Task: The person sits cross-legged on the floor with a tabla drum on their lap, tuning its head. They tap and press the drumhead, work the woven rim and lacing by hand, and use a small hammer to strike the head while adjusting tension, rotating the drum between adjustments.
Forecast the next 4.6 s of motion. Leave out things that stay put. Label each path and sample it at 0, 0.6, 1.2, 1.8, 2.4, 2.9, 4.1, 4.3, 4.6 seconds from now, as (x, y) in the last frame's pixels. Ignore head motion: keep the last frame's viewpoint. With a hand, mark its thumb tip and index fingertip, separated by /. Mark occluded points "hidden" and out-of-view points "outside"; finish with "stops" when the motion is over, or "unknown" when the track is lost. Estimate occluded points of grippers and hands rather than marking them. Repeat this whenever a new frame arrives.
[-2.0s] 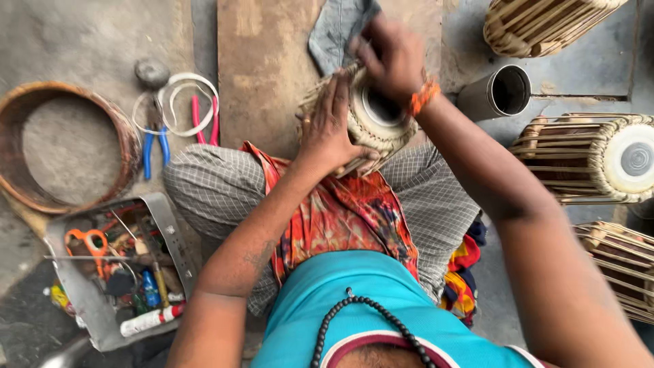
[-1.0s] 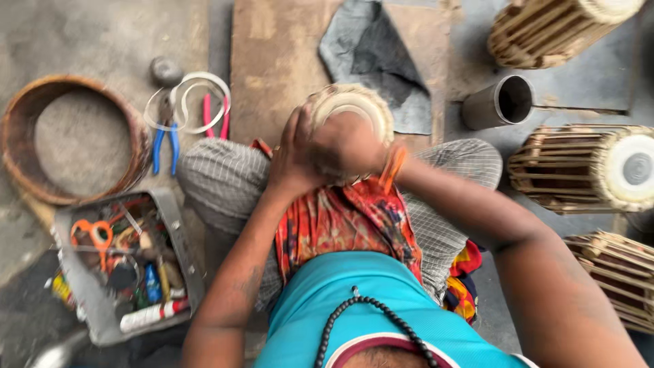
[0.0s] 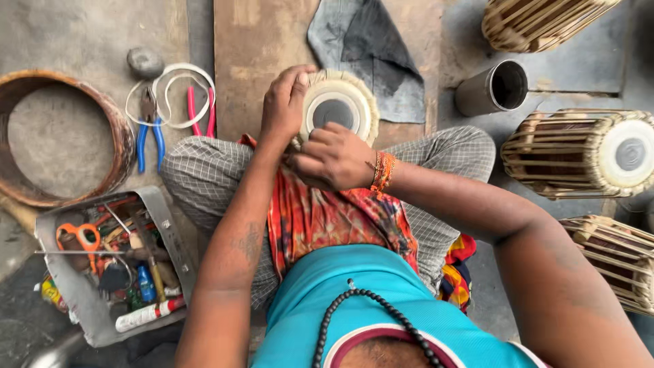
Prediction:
left hand: (304, 75)/(310, 70) (314, 77)/(321, 69) (312, 77)/(320, 70) (302, 82)/(301, 85) (303, 89)/(295, 93) (304, 92)/(313, 75) (301, 87)/(312, 79) stops
right hand: (310, 138)/(314, 128) (322, 152)/(323, 143) (319, 149)/(316, 140) (325, 108)/(324, 96) (320, 118)/(320, 103) (309, 144)/(303, 132) (333, 99)/(335, 86) (333, 112)/(339, 101) (329, 127)/(333, 107)

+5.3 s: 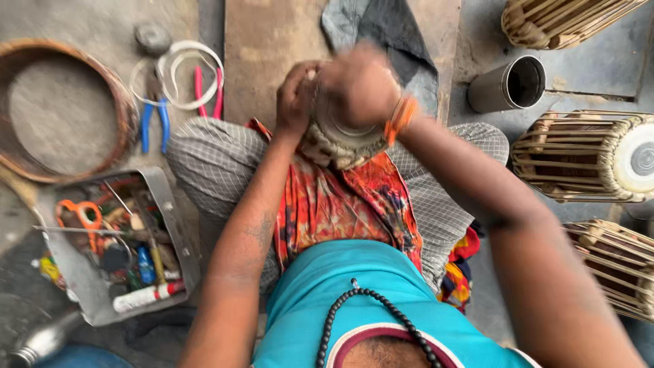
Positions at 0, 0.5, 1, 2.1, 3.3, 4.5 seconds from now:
small tabla drum with woven rim: (345, 118) (350, 111) (354, 105) (352, 111) (355, 107) (352, 114)
right hand: (319, 115)/(322, 97) (324, 114)/(319, 100) (342, 86)/(338, 73) (342, 116)/(349, 102) (336, 143)/(346, 134) (322, 129)/(330, 116)

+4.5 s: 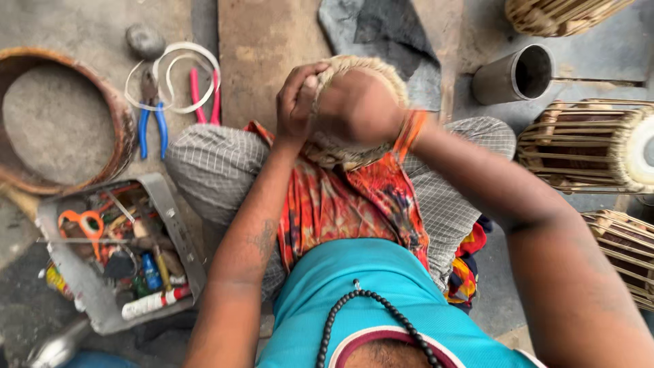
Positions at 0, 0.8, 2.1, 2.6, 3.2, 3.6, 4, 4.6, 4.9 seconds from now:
small tabla drum with woven rim: (354, 112) (358, 104) (353, 116) (352, 117) (361, 104) (359, 108) (351, 111) (347, 113) (340, 113)
left hand: (311, 79)/(322, 69) (311, 80)/(323, 68) (316, 78)/(328, 68) (317, 79)/(329, 68) (315, 80)/(326, 69) (311, 78)/(323, 68) (304, 76)/(316, 65) (358, 93)/(348, 79) (385, 95)/(380, 91)
right hand: (323, 130)/(332, 117) (330, 136)/(332, 123) (331, 93)/(347, 82) (331, 93)/(350, 83) (317, 137)/(336, 122) (322, 122)/(331, 110) (329, 98)/(337, 84) (373, 62)/(373, 32) (383, 96)/(383, 73)

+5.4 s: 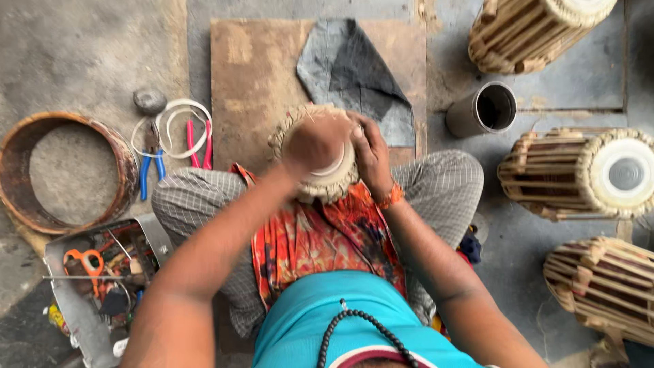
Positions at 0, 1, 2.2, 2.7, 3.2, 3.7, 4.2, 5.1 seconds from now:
left hand: (338, 119)/(338, 120) (351, 129)/(348, 128) (363, 136)/(365, 133) (359, 126)/(361, 126) (366, 125)/(362, 123) (366, 128)/(366, 125) (369, 118)/(365, 114) (377, 141)/(371, 137)
right hand: (355, 130)/(350, 115) (356, 116)/(349, 106) (338, 104)/(324, 99) (333, 204)/(375, 145) (349, 183)/(369, 129) (362, 170)/(369, 118) (343, 202)/(369, 132) (340, 194)/(367, 139)

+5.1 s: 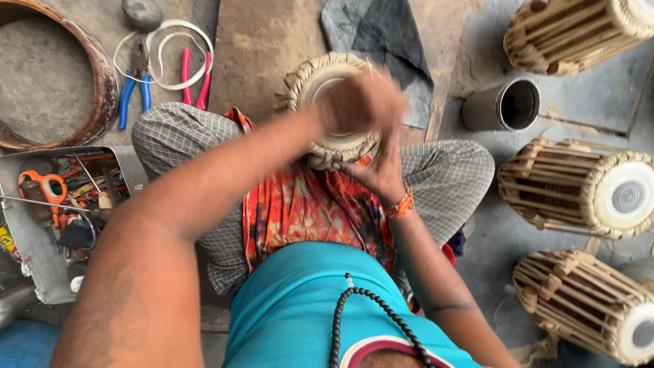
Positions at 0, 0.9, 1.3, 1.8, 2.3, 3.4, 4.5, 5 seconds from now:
left hand: (396, 115)/(390, 110) (370, 92)/(366, 91) (376, 87)/(376, 85) (374, 116)/(374, 114) (372, 102)/(369, 101) (378, 122)/(376, 111) (380, 109)/(377, 102) (383, 96)/(379, 92)
right hand: (340, 164)/(382, 112) (337, 166)/(392, 102) (336, 163)/(397, 98) (333, 167)/(388, 103) stops

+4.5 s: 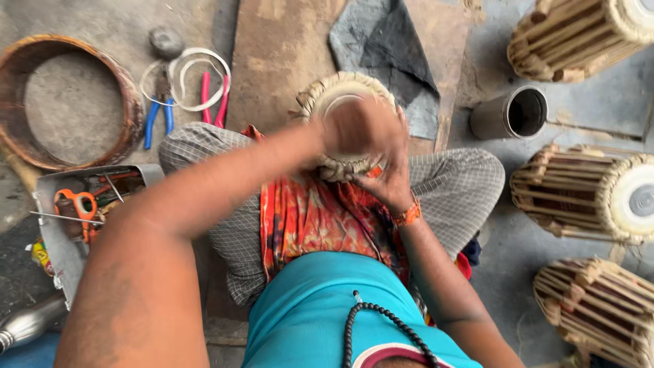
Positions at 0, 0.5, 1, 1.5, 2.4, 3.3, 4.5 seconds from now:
left hand: (388, 121)/(385, 114) (390, 109)/(386, 105) (388, 118)/(389, 117) (380, 104)/(379, 99) (400, 118)/(393, 106) (315, 136)/(297, 113) (282, 108)/(282, 106)
right hand: (345, 173)/(397, 111) (347, 170)/(399, 112) (348, 170)/(398, 115) (343, 172)/(397, 110) (343, 173)/(382, 116) (368, 165)/(381, 114) (356, 172)/(364, 117)

